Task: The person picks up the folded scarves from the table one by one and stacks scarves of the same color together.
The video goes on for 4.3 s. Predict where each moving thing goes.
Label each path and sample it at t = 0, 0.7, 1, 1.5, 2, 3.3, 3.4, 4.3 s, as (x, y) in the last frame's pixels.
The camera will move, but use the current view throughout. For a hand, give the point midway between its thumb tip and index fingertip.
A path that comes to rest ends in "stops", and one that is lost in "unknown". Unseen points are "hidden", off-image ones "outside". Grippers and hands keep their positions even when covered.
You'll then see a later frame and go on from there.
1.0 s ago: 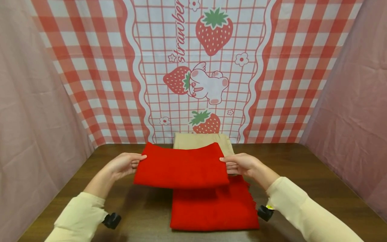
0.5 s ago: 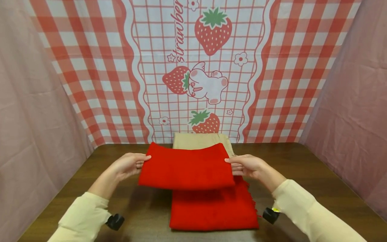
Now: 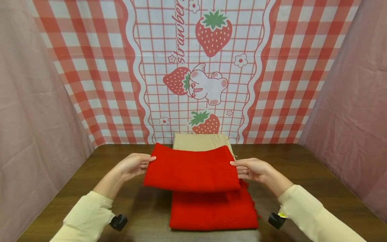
folded red scarf: (192, 169) (197, 173) (198, 175) (201, 177) (205, 181) (212, 193) (211, 194) (211, 199)
left hand: (161, 157) (164, 161) (165, 162) (169, 163) (171, 168) (176, 181) (176, 182) (176, 190)
right hand: (234, 162) (237, 166) (238, 167) (242, 169) (245, 173) (254, 186) (254, 187) (255, 195)

